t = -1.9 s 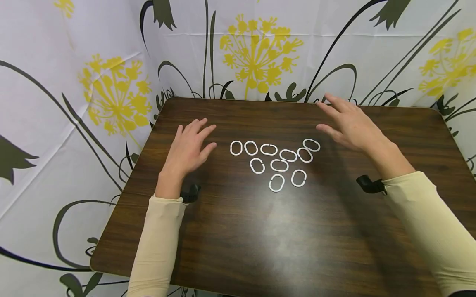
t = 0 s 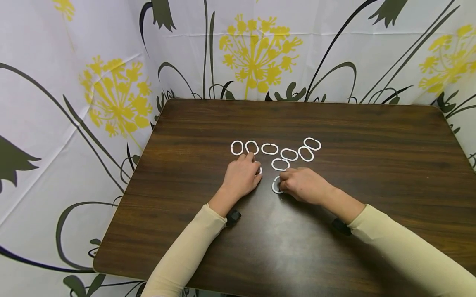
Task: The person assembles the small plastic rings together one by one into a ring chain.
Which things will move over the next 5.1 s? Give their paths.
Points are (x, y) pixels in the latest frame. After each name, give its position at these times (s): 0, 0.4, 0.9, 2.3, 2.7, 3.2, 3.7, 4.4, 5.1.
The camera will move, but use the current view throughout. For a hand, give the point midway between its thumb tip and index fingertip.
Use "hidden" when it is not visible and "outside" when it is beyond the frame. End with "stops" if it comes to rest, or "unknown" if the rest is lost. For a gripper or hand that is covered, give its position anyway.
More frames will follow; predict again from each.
white plastic ring: (260, 168) (257, 165) (263, 162) (267, 157) stops
white plastic ring: (278, 185) (277, 183) (273, 167) (275, 163) (265, 163) stops
white plastic ring: (280, 164) (280, 164) (280, 164) (280, 164) (280, 164) (281, 164) (281, 156) (281, 143) (270, 148)
left hand: (249, 173) (247, 168) (250, 159) (251, 155) stops
right hand: (275, 191) (271, 188) (264, 171) (271, 161) (276, 166) (272, 171) unknown

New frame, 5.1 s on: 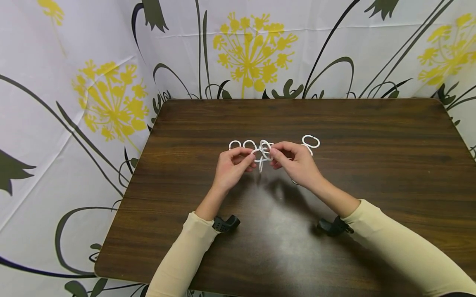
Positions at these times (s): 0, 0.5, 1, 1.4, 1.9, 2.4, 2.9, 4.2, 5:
white plastic ring: (262, 155) (261, 156) (262, 157) (264, 158) (262, 158) (261, 161) (256, 162) stops
white plastic ring: (297, 179) (297, 179) (297, 179) (297, 179) (297, 179) (297, 179) (297, 179) (293, 179) (275, 145)
right hand: (260, 152) (259, 154) (263, 149) (265, 148) (262, 151) (260, 153) (271, 156) (283, 173) (270, 148)

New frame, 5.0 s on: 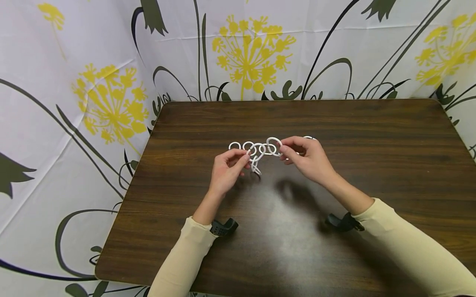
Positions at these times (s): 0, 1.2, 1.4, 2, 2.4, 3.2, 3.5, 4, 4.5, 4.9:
white plastic ring: (274, 146) (257, 151) (256, 151) (258, 148) (263, 143) (257, 145) stops
right hand: (269, 149) (251, 156) (251, 156) (253, 153) (259, 145) (253, 148) (254, 148) (283, 144) (282, 152) (280, 152)

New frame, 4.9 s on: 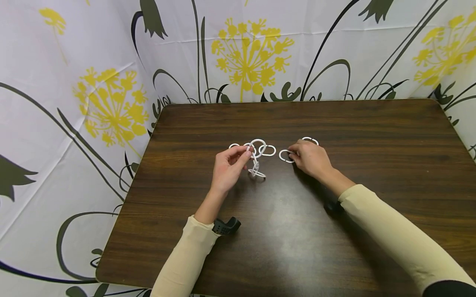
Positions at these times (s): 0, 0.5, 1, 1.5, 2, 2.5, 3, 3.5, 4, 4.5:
white plastic ring: (287, 156) (287, 159) (285, 154) (278, 144) (266, 139) (259, 145) (255, 149) (252, 149) (258, 144) (260, 139)
right hand: (279, 153) (279, 153) (279, 152) (272, 143) (262, 141) (255, 148) (250, 152) (248, 155) (253, 147) (256, 143)

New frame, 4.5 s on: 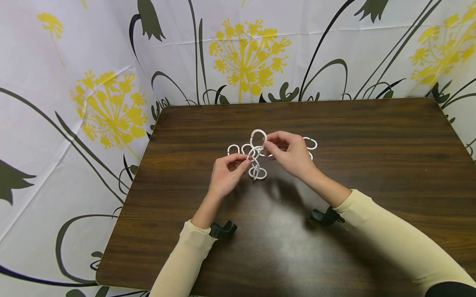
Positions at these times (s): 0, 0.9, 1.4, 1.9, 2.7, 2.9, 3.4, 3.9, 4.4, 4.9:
white plastic ring: (258, 139) (252, 148) stops
white plastic ring: (307, 155) (307, 155) (307, 155) (304, 154) (300, 157) (296, 148) (280, 135) (261, 141) (252, 147) (249, 147)
left hand: (240, 160) (237, 151) stops
right hand: (254, 144) (249, 151) (281, 141) (297, 153) (294, 152) (288, 145) (272, 141) (256, 145) (247, 152) (245, 152)

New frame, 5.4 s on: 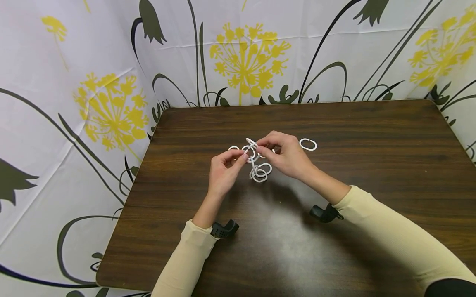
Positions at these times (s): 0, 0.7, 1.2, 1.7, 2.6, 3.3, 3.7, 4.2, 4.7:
white plastic ring: (308, 144) (308, 144) (308, 144) (307, 146) (305, 148) (295, 136) (277, 130) (257, 141) (252, 145)
right hand: (247, 148) (251, 144) (249, 148) (273, 143) (294, 151) (284, 136) (269, 133) (253, 145) (248, 149)

